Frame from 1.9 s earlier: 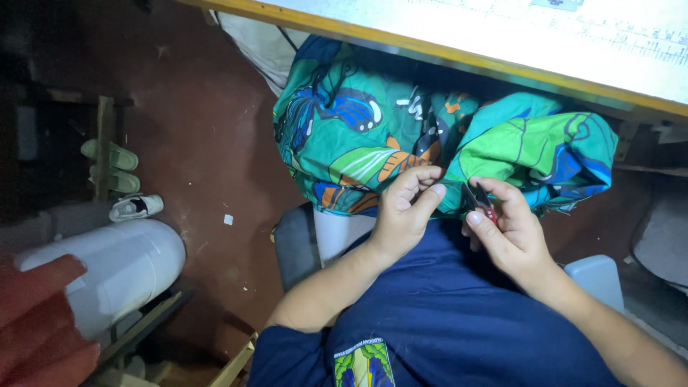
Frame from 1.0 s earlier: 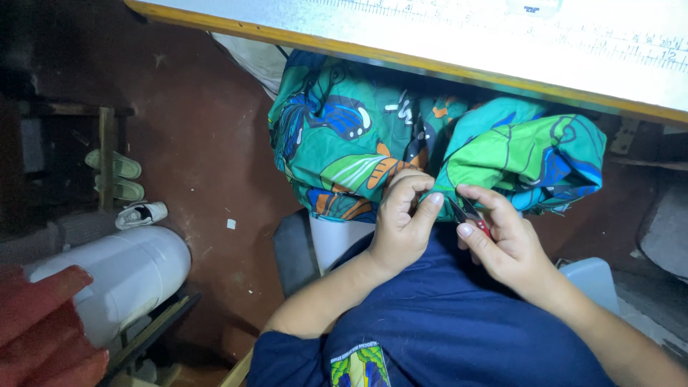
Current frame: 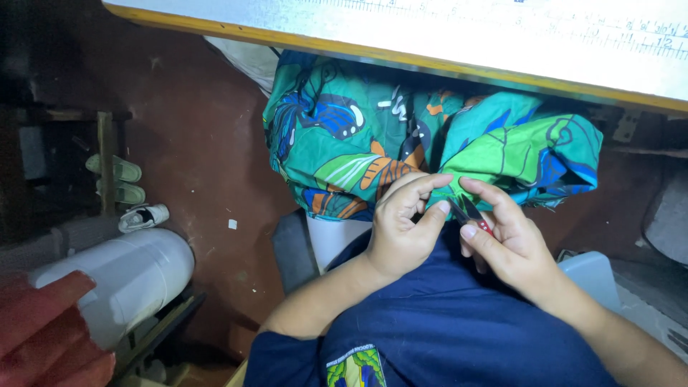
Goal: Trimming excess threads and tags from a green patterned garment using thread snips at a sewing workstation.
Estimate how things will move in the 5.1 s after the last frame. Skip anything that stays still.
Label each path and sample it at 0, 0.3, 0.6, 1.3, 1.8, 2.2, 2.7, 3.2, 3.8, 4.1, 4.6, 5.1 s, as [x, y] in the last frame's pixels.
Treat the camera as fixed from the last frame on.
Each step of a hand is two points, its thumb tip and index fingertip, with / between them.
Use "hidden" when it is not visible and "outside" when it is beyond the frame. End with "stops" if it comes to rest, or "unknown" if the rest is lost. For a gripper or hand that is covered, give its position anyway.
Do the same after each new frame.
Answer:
black and red thread snips: [474, 217] [474, 215] [474, 213] [475, 214] [476, 214] [474, 215] [475, 215] [474, 214] [483, 215] [489, 212] [489, 207] [487, 204]
left hand: [445, 200]/[449, 174] [446, 200]/[449, 173] [446, 200]/[448, 172] [446, 203]/[449, 174] [445, 202]/[448, 174] [446, 203]/[448, 175] [445, 202]/[447, 174] [444, 201]/[446, 173] [434, 203]/[447, 183] [439, 207]/[449, 188] [453, 208]/[457, 192] [456, 205]/[458, 193]
right hand: [468, 230]/[463, 182] [469, 227]/[464, 179] [470, 225]/[465, 181] [469, 224]/[463, 183] [472, 223]/[464, 183] [469, 221]/[463, 183] [471, 222]/[461, 186] [472, 223]/[463, 186] [479, 223]/[472, 184] [482, 221]/[477, 183] [483, 217]/[476, 181] [481, 214]/[471, 183]

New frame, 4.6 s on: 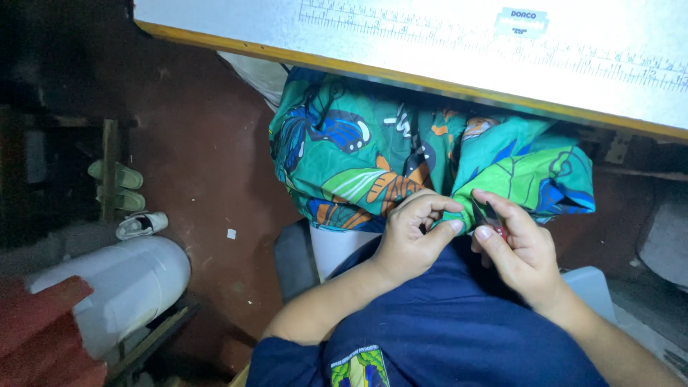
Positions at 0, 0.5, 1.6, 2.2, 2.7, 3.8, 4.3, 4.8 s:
black and red thread snips: [490, 219] [488, 217] [488, 217] [484, 217] [481, 219] [478, 217] [475, 220] [472, 221]
right hand: [484, 229]/[478, 194] [482, 227]/[473, 196] [481, 225]/[472, 198] [476, 227]/[468, 198] [474, 229]/[464, 200] [472, 227]/[462, 203] [470, 225]/[458, 202] [466, 226]/[455, 203]

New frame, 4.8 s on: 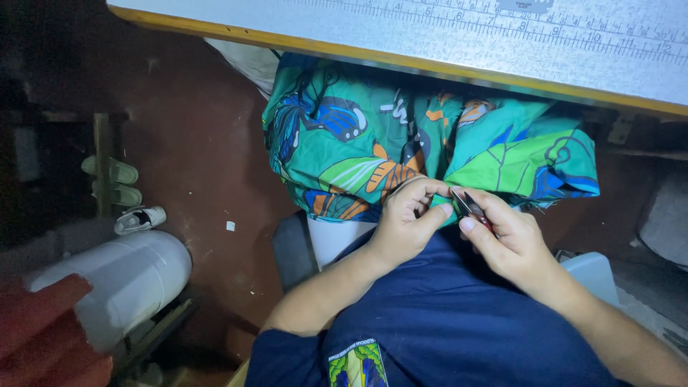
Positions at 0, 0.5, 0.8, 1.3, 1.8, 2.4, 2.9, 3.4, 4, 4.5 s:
left hand: [447, 204]/[450, 191] [448, 202]/[450, 191] [448, 202]/[453, 192] [448, 201]/[452, 191] [448, 201]/[453, 191] [448, 200]/[452, 190] [449, 199]/[454, 189] [448, 199]/[452, 189] [439, 191]/[452, 186] [444, 196]/[451, 187]

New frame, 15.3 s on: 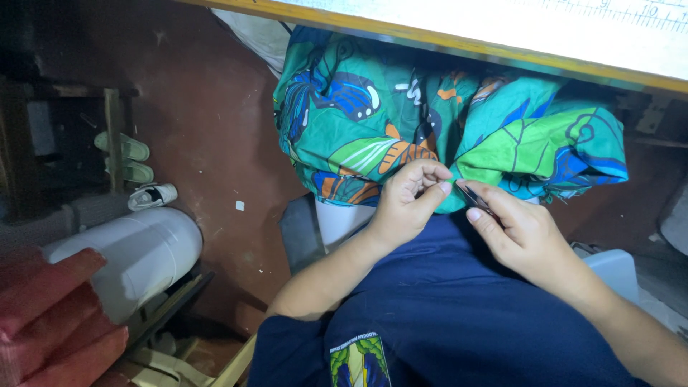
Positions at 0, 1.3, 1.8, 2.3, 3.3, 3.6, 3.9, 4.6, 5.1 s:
black and red thread snips: [475, 198] [474, 200] [473, 200] [471, 199] [482, 198] [493, 195] [497, 199] [535, 198] [553, 194]
left hand: [447, 184]/[448, 177] [447, 184]/[447, 176] [445, 184]/[446, 175] [445, 187]/[444, 176] [445, 188]/[446, 180] [443, 189]/[446, 181] [444, 189]/[446, 174] [450, 197]/[451, 186] [460, 211]/[456, 192]
right hand: [472, 216]/[465, 186] [471, 217]/[464, 187] [470, 217]/[462, 188] [469, 215]/[461, 187] [479, 216]/[470, 183] [487, 208]/[481, 175] [490, 211]/[485, 182] [534, 202]/[531, 198] [545, 197]/[544, 200]

